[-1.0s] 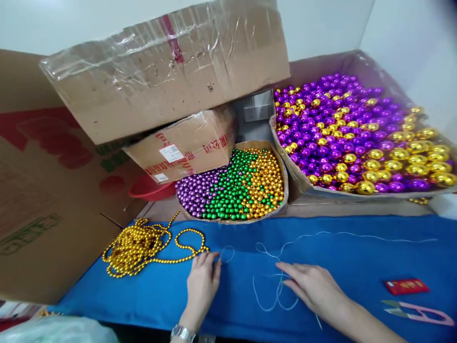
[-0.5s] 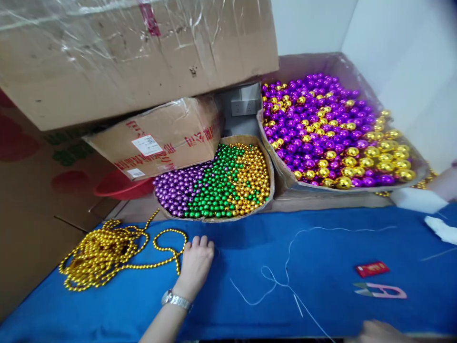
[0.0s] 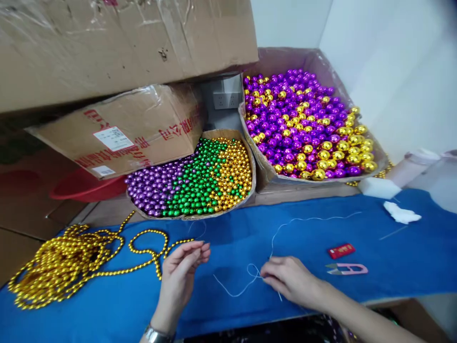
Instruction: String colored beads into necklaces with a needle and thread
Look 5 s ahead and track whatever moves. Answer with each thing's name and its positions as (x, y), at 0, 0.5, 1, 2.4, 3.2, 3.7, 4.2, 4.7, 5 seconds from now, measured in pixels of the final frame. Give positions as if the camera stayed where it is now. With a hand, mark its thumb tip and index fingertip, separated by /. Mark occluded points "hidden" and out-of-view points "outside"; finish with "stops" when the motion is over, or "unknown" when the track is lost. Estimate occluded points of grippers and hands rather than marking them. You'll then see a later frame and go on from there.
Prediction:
long gold bead strand: (71, 265) (65, 267) (111, 247) (100, 249) (71, 259) (60, 266) (58, 268) (55, 271) (55, 270)
long white thread: (272, 248) (272, 248) (272, 248) (263, 258) (260, 261) (267, 261) (256, 262) (255, 265) (257, 276)
short white thread: (234, 292) (265, 327) hidden hidden hidden hidden hidden hidden hidden
left hand: (201, 249)/(203, 244) (191, 239)/(192, 235) (207, 218)/(201, 219) (224, 244)/(224, 248) (239, 239)/(238, 248) (248, 249)/(246, 259) (253, 254)/(254, 259) (249, 255)/(247, 266) (253, 259)/(249, 272)
right hand: (265, 280)/(262, 282) (300, 326)/(301, 338) (355, 327)/(354, 337) (264, 279)/(250, 269) (259, 245)/(253, 247) (264, 248)/(260, 254) (254, 263)/(241, 252) (257, 257)/(253, 257) (255, 258)/(246, 257)

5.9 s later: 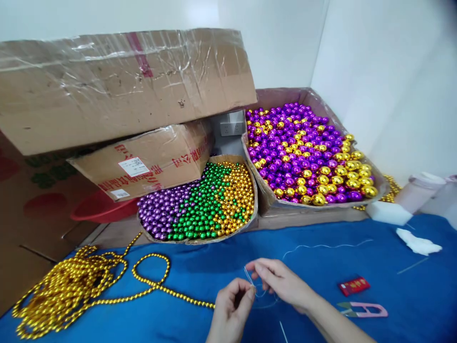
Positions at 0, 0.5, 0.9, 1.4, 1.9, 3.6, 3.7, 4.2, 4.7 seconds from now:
long gold bead strand: (75, 288) (74, 289) (75, 289) (76, 287) (73, 290) (85, 291) (79, 295) (80, 296) (78, 291)
long white thread: (258, 293) (257, 296) (247, 281) (251, 290) (257, 281) (284, 288) (282, 289) (282, 291) (279, 286)
left hand: (256, 287)/(253, 300) (252, 286)/(249, 301) (252, 285)/(254, 291) (252, 286)/(257, 286) (249, 280)/(249, 294) outside outside outside (172, 304)/(176, 313)
right hand: (255, 269)/(248, 274) (247, 272)/(243, 272) (257, 292)/(248, 288) (260, 288)/(248, 289) unknown

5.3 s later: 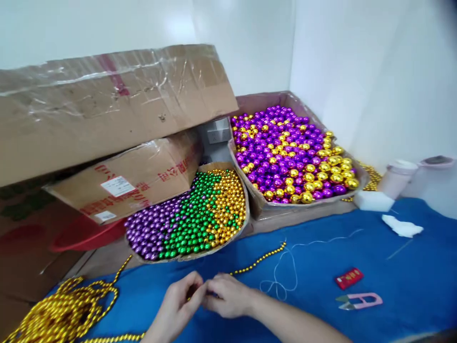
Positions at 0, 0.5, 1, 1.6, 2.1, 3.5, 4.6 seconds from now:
long gold bead strand: (64, 313) (82, 303) (97, 294) (71, 308) (105, 283) hidden hidden
short gold bead strand: hidden (310, 224) (320, 226) (320, 226) (320, 226) (313, 230) (313, 229)
pink thread snips: (360, 301) (360, 301) (334, 287) (252, 262) (280, 249) outside outside
long white thread: (280, 281) (251, 257) (244, 253) (232, 267) (263, 255) (348, 298) (351, 288)
right hand: (206, 300)/(206, 292) (336, 227)/(334, 220) (346, 286)/(328, 281) (253, 268)/(256, 263) (283, 253)/(283, 247) outside outside

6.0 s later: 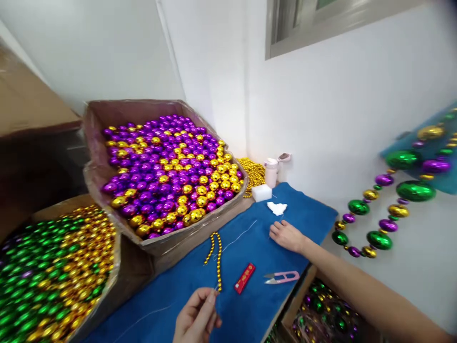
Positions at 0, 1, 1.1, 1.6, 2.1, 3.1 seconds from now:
long metal needle: (280, 221) (225, 305) (225, 306) (224, 308) (224, 308) (237, 326)
right hand: (272, 238)/(271, 233) (230, 317)/(225, 326) (230, 317)/(225, 325) (230, 318)/(226, 325) (229, 318)/(225, 325) (219, 313)/(213, 309)

